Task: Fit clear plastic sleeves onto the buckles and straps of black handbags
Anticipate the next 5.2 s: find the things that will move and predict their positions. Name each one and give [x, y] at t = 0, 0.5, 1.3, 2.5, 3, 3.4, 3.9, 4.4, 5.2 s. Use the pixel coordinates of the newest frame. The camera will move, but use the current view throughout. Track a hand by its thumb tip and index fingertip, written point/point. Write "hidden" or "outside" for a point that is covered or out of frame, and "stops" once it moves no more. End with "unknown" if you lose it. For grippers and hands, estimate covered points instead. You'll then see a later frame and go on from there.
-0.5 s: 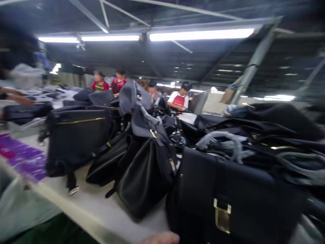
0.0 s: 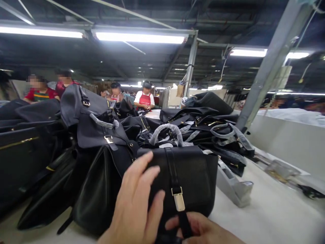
black handbag with gold clasp: [178, 186] [172, 178] [165, 169] [174, 186] stops
black leather hang tag with gold emblem: hidden [211, 188] [173, 151] [162, 145] [166, 148] [166, 145] [163, 147] [161, 150] [162, 152]
left hand: [158, 177]/[158, 155] [163, 129]/[165, 127] [158, 123]/[157, 124] [156, 151]/[165, 148] [159, 154]/[166, 155] [166, 150]/[165, 150] [158, 157]/[165, 156] [159, 160]/[162, 160] [162, 157]/[156, 160]

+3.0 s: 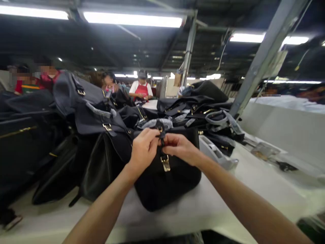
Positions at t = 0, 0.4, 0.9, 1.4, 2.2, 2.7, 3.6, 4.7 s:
black leather hang tag with gold emblem: [161, 131] [160, 128] [158, 131] [157, 133] [157, 134] [159, 135] [160, 136] [161, 140]
left hand: [154, 136]/[160, 136] [161, 133]/[160, 133] [154, 139]/[160, 138] [154, 142]/[157, 142] [157, 140]/[152, 143] [158, 141]/[154, 144] [164, 147]/[159, 145] [159, 137]/[160, 137]
right hand: [164, 151]/[162, 149] [161, 151]/[162, 148] [156, 145]/[162, 143] [159, 139]/[160, 141] [162, 140]/[163, 145] [162, 140]/[162, 145] [161, 144]/[164, 146] [161, 152]/[166, 153]

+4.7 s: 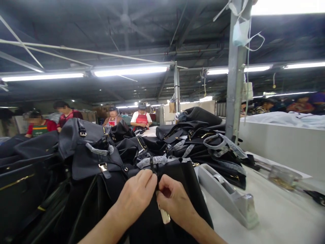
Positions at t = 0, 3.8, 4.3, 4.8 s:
right hand: [158, 196]/[163, 197] [202, 211]/[196, 206] [213, 223]/[207, 220] [201, 198]/[202, 201]

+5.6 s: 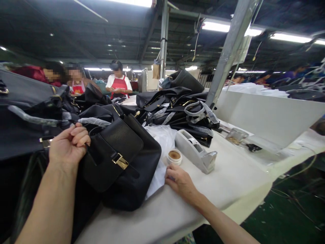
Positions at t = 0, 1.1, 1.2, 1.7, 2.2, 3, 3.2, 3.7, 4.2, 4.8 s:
black handbag with gold clasp: [121, 164] [115, 166] [115, 166] [114, 168] [111, 176] hidden hidden hidden hidden hidden
black leather hang tag with gold emblem: [86, 146] [89, 150] [89, 150] [91, 147] [106, 159] [83, 164] [76, 165] [97, 177] [96, 173] [96, 167]
translucent plastic sleeve: [157, 178] [157, 178] [157, 178] [160, 180] [163, 175] [142, 167] [140, 168] [119, 163] [117, 158] [119, 148]
left hand: [76, 129]/[75, 125] [78, 130]/[77, 126] [78, 129]/[77, 126] [83, 129]/[83, 124] [110, 136]/[108, 139] unknown
right hand: [166, 178]/[165, 179] [158, 189]/[158, 191] [159, 189]/[159, 190] [163, 182]/[160, 186] [167, 161]/[168, 166] [149, 158]/[148, 134] [140, 158]/[136, 137] [103, 152]/[104, 144] [111, 146]/[112, 143] [96, 140]/[106, 127]

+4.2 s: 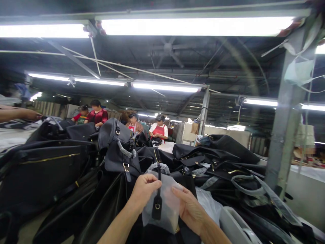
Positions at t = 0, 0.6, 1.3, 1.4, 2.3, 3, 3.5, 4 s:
black leather hang tag with gold emblem: [157, 205] [156, 200] [162, 205] [163, 205] [168, 210] [164, 212] [167, 215] [167, 211]
translucent plastic sleeve: [162, 202] [164, 192] [166, 200] [166, 199] [169, 202] [166, 207] [168, 209] [167, 206]
left hand: [162, 183]/[159, 188] [156, 179]/[156, 170] [147, 168]/[151, 167] [145, 172]/[150, 173] [168, 182]/[163, 190] [163, 187]/[159, 196] [169, 205]/[166, 203] [169, 208]/[164, 203]
right hand: [172, 188]/[168, 185] [165, 179]/[164, 170] [160, 189]/[159, 178] [161, 190]/[160, 180] [166, 204]/[164, 188] [163, 179]/[166, 167] [163, 180]/[167, 163] [164, 195]/[170, 170]

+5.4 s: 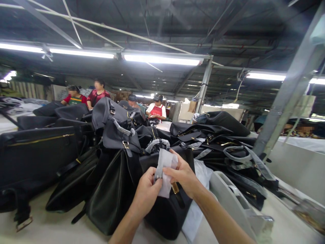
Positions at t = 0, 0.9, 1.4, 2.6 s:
black leather hang tag with gold emblem: [164, 178] [161, 178] [159, 179] [159, 172]
translucent plastic sleeve: [165, 173] [161, 172] [160, 172] [159, 168]
left hand: [165, 179]/[163, 179] [163, 185]/[168, 175] [165, 179]/[166, 179] [152, 182]/[157, 172]
right hand: [162, 168]/[170, 151] [168, 174]/[170, 153] [168, 217]/[163, 169] [158, 153]/[162, 146]

